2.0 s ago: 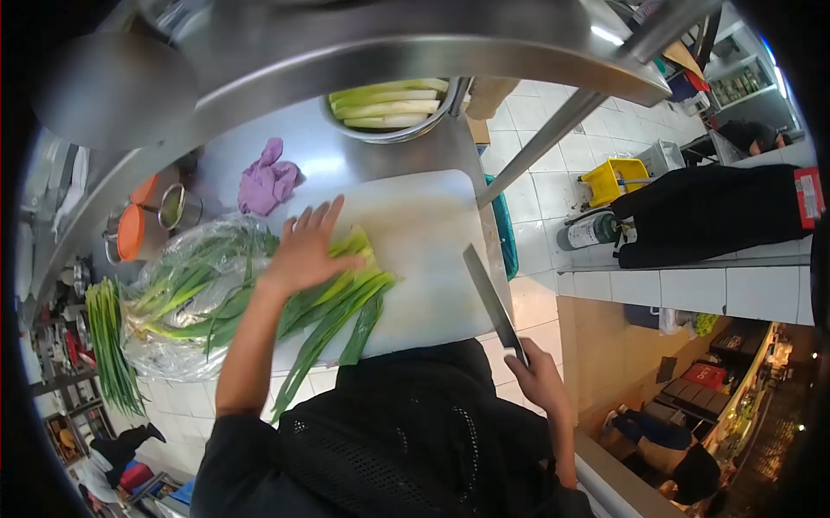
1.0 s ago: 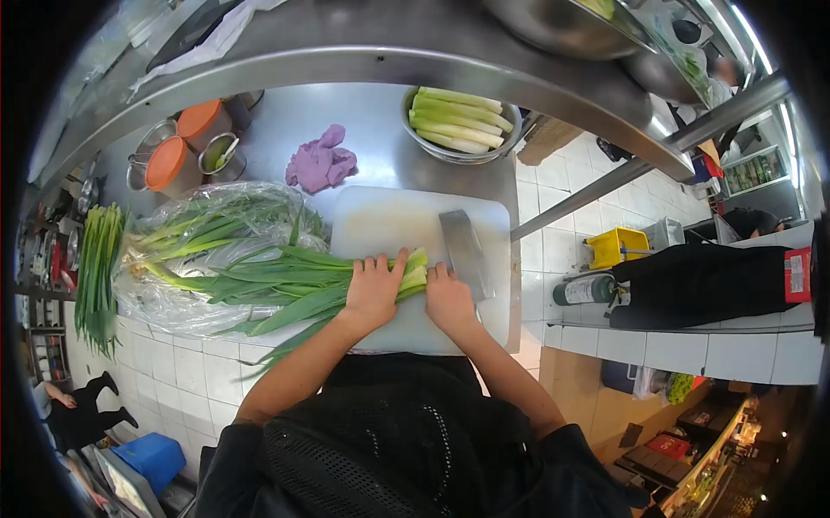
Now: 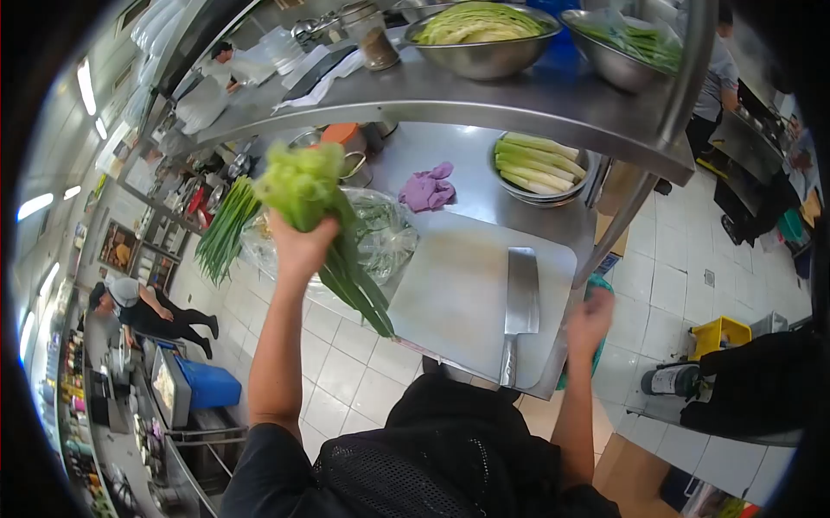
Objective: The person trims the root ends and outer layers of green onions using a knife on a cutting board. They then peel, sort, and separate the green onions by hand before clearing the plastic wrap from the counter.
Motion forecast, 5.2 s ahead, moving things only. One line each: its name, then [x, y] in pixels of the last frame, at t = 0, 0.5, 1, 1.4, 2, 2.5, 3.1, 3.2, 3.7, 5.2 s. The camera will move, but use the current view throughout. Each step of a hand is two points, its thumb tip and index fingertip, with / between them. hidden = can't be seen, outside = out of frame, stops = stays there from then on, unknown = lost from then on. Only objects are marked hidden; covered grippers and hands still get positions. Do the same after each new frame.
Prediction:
bunch of cut green onion tops: [324, 233] [207, 298] [175, 361] [174, 344] [186, 211] [212, 204] hidden hidden hidden hidden
bunch of whole green onions with roots: [363, 227] [363, 227] [363, 227] [363, 227] [363, 227] [363, 227] [357, 239] [357, 234] [347, 235] [348, 257]
left hand: [330, 215]/[315, 186] [158, 287]/[164, 252] [174, 354]/[169, 345] [172, 333]/[166, 327] [189, 198]/[187, 188] [235, 192]/[229, 176] [243, 218]/[247, 199] [242, 217]/[245, 197] [229, 217]/[233, 196] [236, 229]/[245, 231]
right hand: [579, 303]/[588, 290] [559, 293]/[563, 300] [295, 301]/[303, 304] [240, 293]/[241, 289] [214, 236]/[213, 224] [251, 243]/[252, 244] [259, 221]/[258, 203] [259, 222]/[257, 205] [264, 221]/[264, 207] [254, 225]/[253, 219]

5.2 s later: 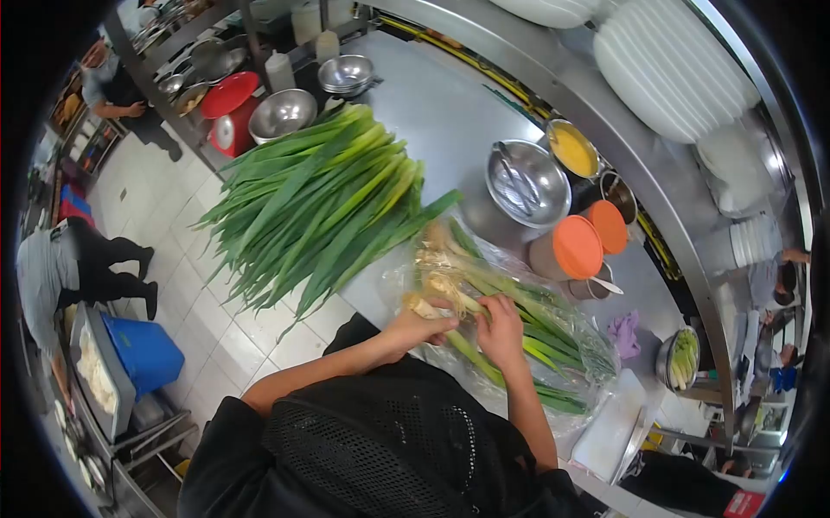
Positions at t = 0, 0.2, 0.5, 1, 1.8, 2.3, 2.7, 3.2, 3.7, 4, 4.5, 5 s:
bunch of whole green onions with roots: [499, 339] [499, 349] [481, 351] [479, 345] [494, 341] [488, 347] [483, 346] [482, 342] [492, 350] stops
loose green onion leaf: hidden hidden hidden hidden hidden hidden hidden hidden hidden hidden [480, 292] [608, 308]
left hand: [457, 321]/[452, 313] [457, 321]/[454, 311] [457, 313]/[458, 310] [456, 310]/[451, 312] [456, 303]/[454, 288] [447, 296]/[446, 268] [445, 291]/[445, 273] [441, 279]/[443, 268] [453, 293]/[455, 277] [472, 293]/[469, 269] [467, 305]/[456, 268] [462, 307]/[458, 269]
right hand: [481, 316]/[483, 303] [474, 327]/[475, 315] [474, 315]/[473, 304] [473, 290]/[471, 274] [475, 317]/[478, 287] [464, 319]/[463, 297] [467, 297]/[466, 273] [466, 264]/[469, 240] [506, 324]/[508, 303] [531, 333]/[539, 307] [479, 331]/[496, 296] [615, 291]/[617, 273]

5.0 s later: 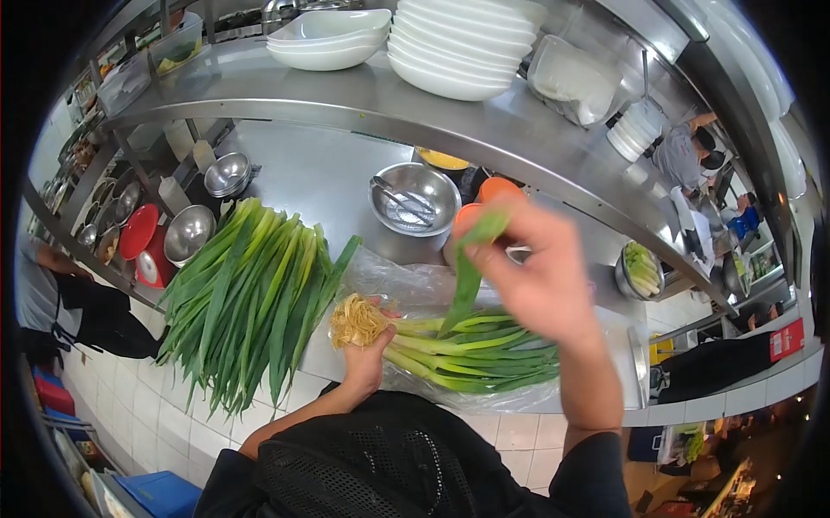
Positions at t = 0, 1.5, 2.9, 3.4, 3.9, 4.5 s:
bunch of whole green onions with roots: [454, 350] [467, 288] hidden hidden hidden outside
left hand: [393, 330]/[376, 301] [368, 219]/[365, 168] unknown
right hand: [468, 249]/[460, 235] [578, 393]/[583, 389] unknown

